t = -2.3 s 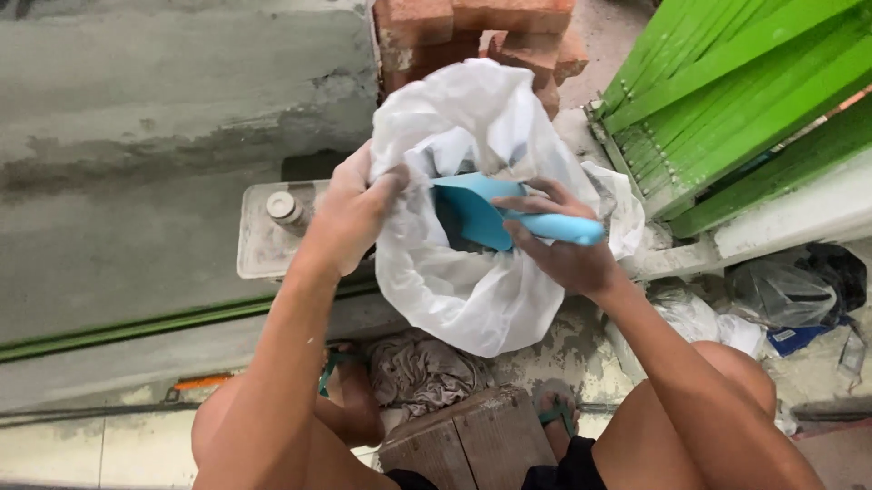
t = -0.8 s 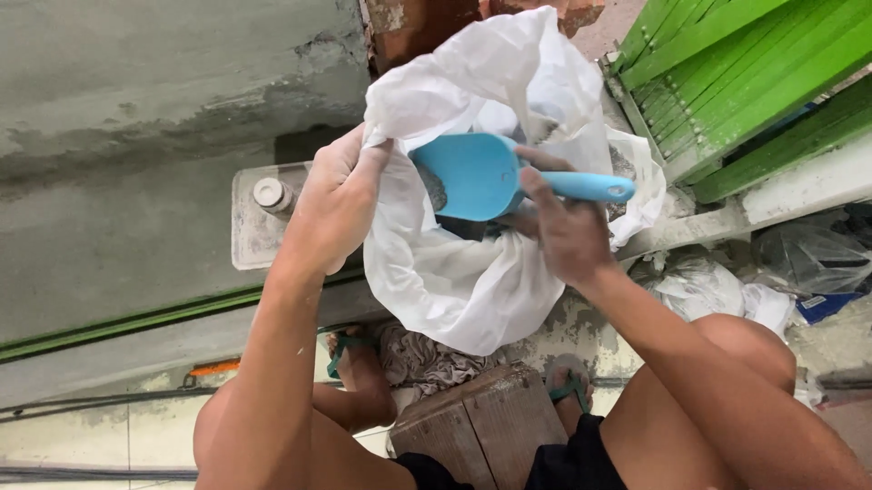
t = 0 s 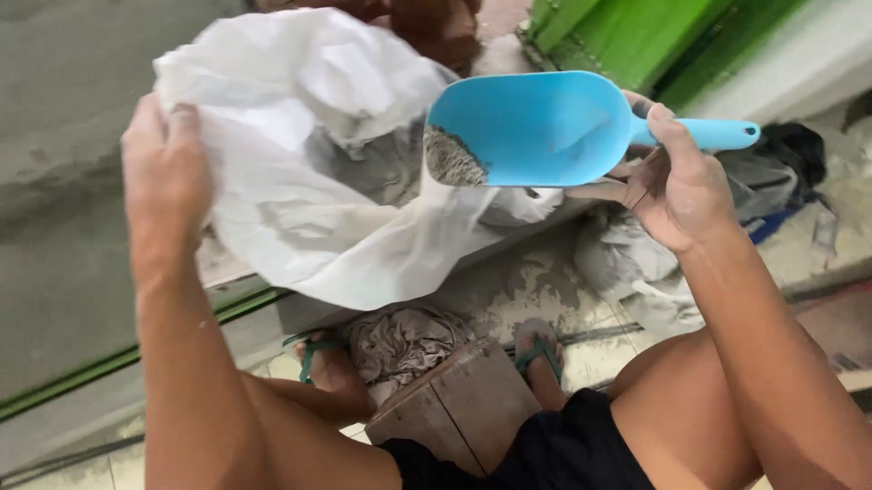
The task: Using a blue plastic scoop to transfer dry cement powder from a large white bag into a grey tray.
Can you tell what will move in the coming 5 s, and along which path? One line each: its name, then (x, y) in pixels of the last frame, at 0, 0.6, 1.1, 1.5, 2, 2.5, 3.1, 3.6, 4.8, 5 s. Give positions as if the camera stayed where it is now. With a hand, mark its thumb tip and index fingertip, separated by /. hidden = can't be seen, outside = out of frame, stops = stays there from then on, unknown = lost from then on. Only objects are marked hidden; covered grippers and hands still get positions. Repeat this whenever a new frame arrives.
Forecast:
blue plastic scoop: (572, 131) (612, 139) (565, 147) (563, 148) (617, 130) (677, 99) (473, 116) (379, 120) (646, 112) (596, 132)
large white plastic bag: (324, 161) (316, 168) (316, 168) (316, 168) (316, 168) (316, 168) (327, 158) (310, 171) (351, 163) (351, 163)
small white plastic bag of cement: (520, 204) (520, 204) (523, 161) (524, 168) (536, 159) (529, 179) (529, 179) (529, 179) (529, 179) (562, 155)
left hand: (178, 102)/(195, 94) (574, 257)/(543, 227) (491, 178)/(482, 178) (497, 200)/(490, 206) (505, 201)/(491, 185) (564, 276)/(544, 221) (388, 259)/(390, 264) (422, 280)/(453, 272) (522, 206)/(471, 185) (533, 175)/(511, 170)
right hand: (655, 113)/(615, 100) (624, 141)/(623, 117) (564, 156)/(566, 134) (590, 141)/(590, 127) (670, 128)/(658, 120) (768, 103)/(723, 92) (520, 101)/(509, 84) (400, 161)/(384, 126) (701, 118)/(692, 101) (609, 131)/(615, 106)

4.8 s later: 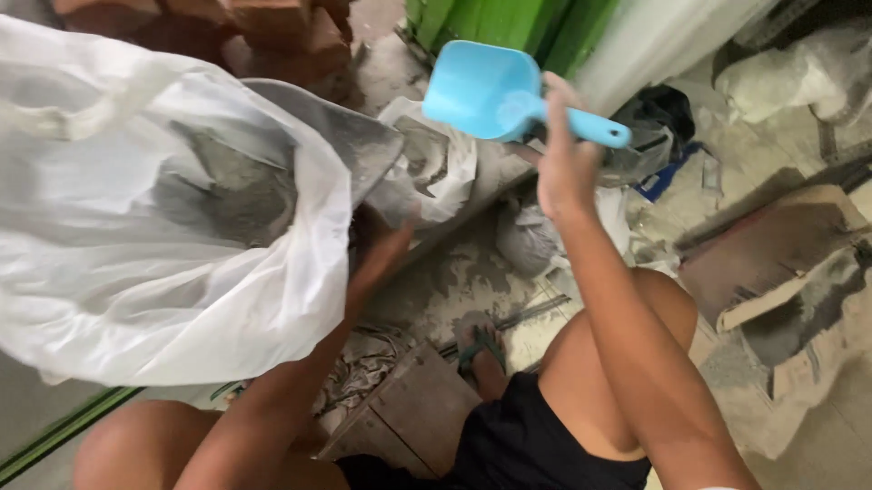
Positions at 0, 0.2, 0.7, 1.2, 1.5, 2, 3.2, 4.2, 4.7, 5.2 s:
blue plastic scoop: (507, 101) (469, 125) (455, 132) (443, 144) (454, 144) (500, 120) (249, 192) (419, 86) (470, 134) (466, 140)
large white plastic bag: (170, 204) (170, 204) (170, 204) (170, 204) (170, 204) (170, 204) (144, 219) (169, 208) stops
left hand: (420, 209)/(371, 195) (425, 176)/(408, 173) (398, 181)/(385, 170) (393, 180)/(399, 170) (396, 179)/(401, 175) (420, 209)/(396, 213) (293, 297)/(355, 287) (414, 310)/(401, 283) (473, 229)/(421, 211) (424, 217)/(398, 208)
right hand: (553, 100)/(547, 83) (480, 123)/(482, 97) (452, 137)/(455, 106) (457, 140)/(453, 125) (482, 131)/(477, 123) (554, 111)/(538, 104) (277, 201)/(242, 186) (504, 100)/(491, 45) (480, 134)/(484, 109) (461, 150)/(456, 128)

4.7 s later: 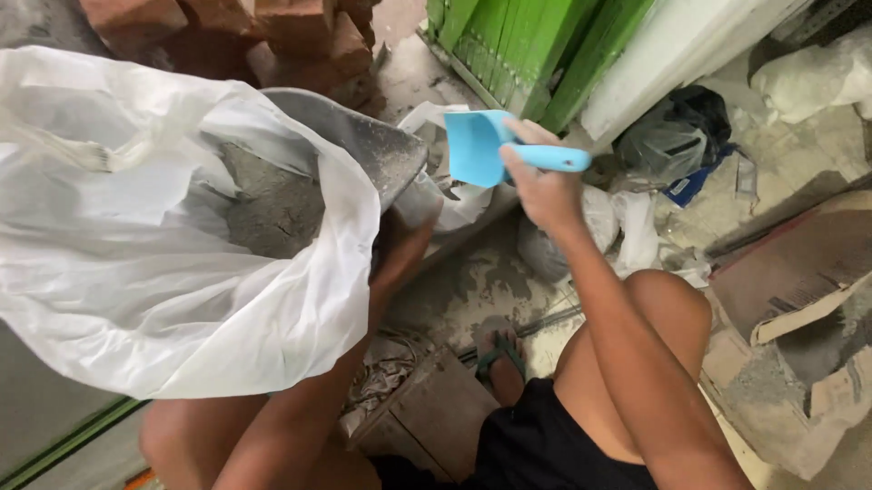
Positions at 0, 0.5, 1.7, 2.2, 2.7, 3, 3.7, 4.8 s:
blue plastic scoop: (493, 150) (489, 155) (506, 157) (527, 151) (559, 129) (564, 132) (376, 176) (525, 150)
large white plastic bag: (188, 220) (188, 220) (188, 220) (188, 220) (188, 220) (189, 233) (172, 261) (240, 245)
left hand: (494, 246)/(441, 225) (444, 231)/(418, 220) (442, 214)/(439, 208) (439, 236)/(421, 233) (419, 342)/(409, 316) (302, 345)/(318, 300) (327, 334)/(379, 343) (461, 246)/(408, 238)
right hand: (503, 151)/(508, 124) (483, 165)/(478, 142) (543, 150)/(534, 144) (577, 147)/(562, 140) (614, 118)/(594, 113) (632, 134)/(619, 125) (441, 167)/(424, 140) (552, 153)/(552, 129)

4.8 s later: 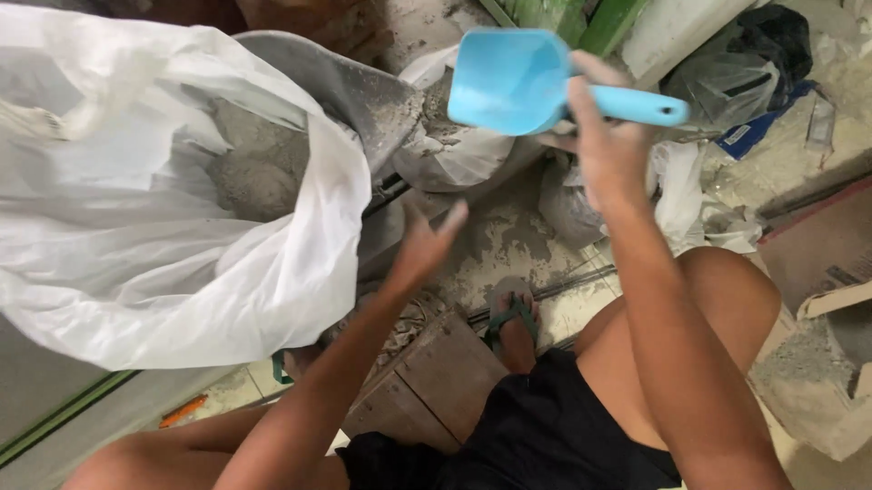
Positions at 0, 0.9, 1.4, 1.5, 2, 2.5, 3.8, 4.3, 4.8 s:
blue plastic scoop: (538, 87) (491, 97) (487, 103) (488, 99) (493, 80) (494, 78) (520, 82) (562, 24) (325, 127)
large white plastic bag: (180, 193) (180, 193) (180, 193) (180, 193) (180, 193) (180, 193) (180, 193) (180, 193) (141, 210)
left hand: (460, 204)/(407, 193) (429, 166)/(419, 165) (463, 234)/(434, 203) (464, 234)/(433, 202) (419, 192)/(419, 186) (419, 196)/(438, 199) (431, 150)/(410, 145) (393, 328)/(377, 271) (268, 305)/(367, 287)
right hand: (571, 91)/(573, 60) (510, 89)/(510, 74) (497, 99)/(504, 77) (498, 95)/(504, 73) (499, 93)/(501, 58) (507, 78)/(510, 51) (572, 83)/(566, 66) (651, 26)/(628, 4) (403, 80)/(390, 81)

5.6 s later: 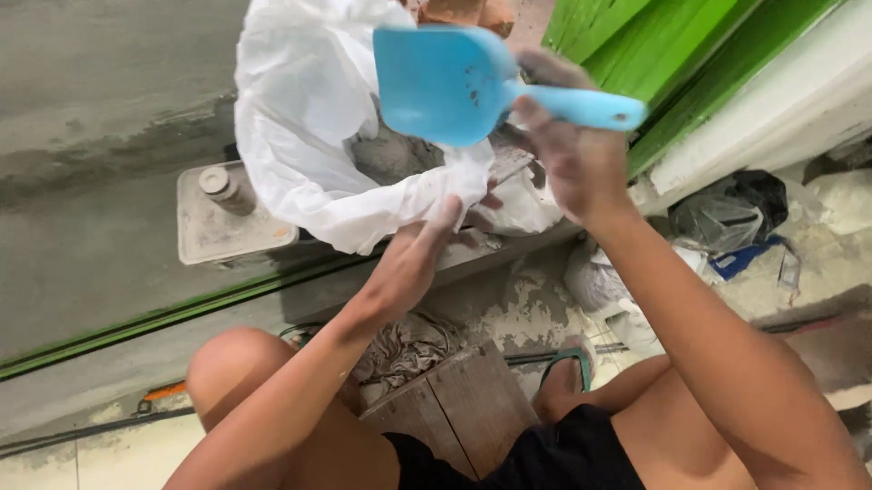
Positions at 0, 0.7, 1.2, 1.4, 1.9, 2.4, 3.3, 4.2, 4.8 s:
blue plastic scoop: (477, 90) (591, 166) (550, 171) (550, 169) (548, 172) (559, 150) (574, 149) (536, 298) (530, 288)
large white plastic bag: (347, 136) (354, 165) stops
small white plastic bag of cement: (520, 197) (531, 185) (528, 174) (531, 177) (527, 186) (539, 170) (545, 165) (531, 189) (531, 189)
left hand: (456, 199)/(503, 202) (541, 189)/(519, 189) (553, 191)/(536, 196) (550, 188)/(537, 204) (543, 198)/(544, 209) (555, 156)/(537, 156) (552, 159)/(533, 146) (502, 238)/(502, 231) (484, 251)/(496, 245)
right hand: (517, 101)/(516, 63) (614, 167)/(621, 150) (547, 168)/(565, 150) (554, 163)/(566, 150) (549, 163)/(560, 151) (564, 144)/(564, 131) (558, 136)/(572, 116) (549, 300)/(566, 295) (550, 294)/(561, 290)

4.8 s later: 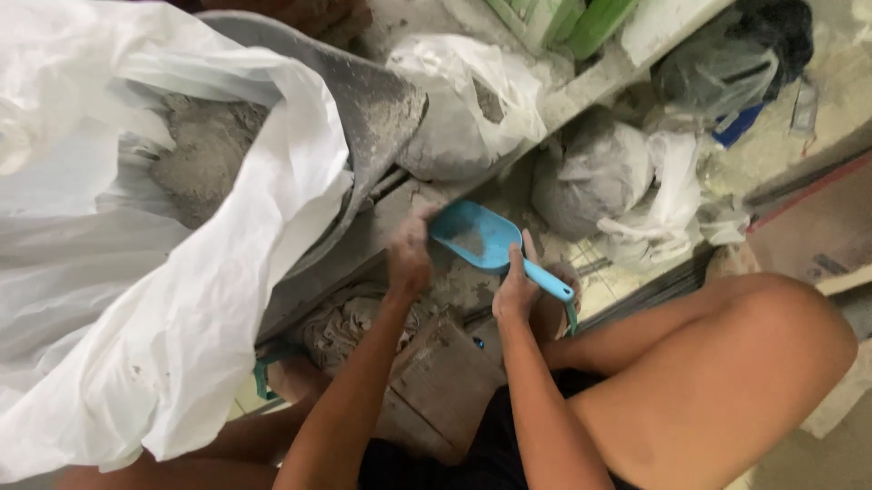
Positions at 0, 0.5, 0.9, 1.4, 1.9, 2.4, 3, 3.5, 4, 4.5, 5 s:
blue plastic scoop: (490, 242) (493, 251) (498, 256) (502, 246) (535, 231) (523, 223) (585, 209) (395, 113) (102, 206) (470, 14) (609, 80)
large white plastic bag: (157, 225) (157, 225) (157, 225) (157, 225) (157, 225) (157, 225) (157, 225) (157, 225) (148, 197) (162, 204) (119, 263)
left hand: (421, 222)/(435, 204) (445, 228)/(452, 209) (479, 242)/(481, 229) (501, 240)/(496, 225) (524, 206)/(513, 171) (509, 225)/(513, 208) (483, 372)/(487, 307) unknown
right hand: (514, 248)/(528, 233) (509, 251)/(522, 235) (517, 252)/(529, 237) (526, 250)/(539, 235) (555, 231)/(572, 223) (553, 229)/(566, 219) (645, 228)/(644, 213) (498, 56)/outside (120, 270)/(14, 237) outside (656, 61)/(671, 24)

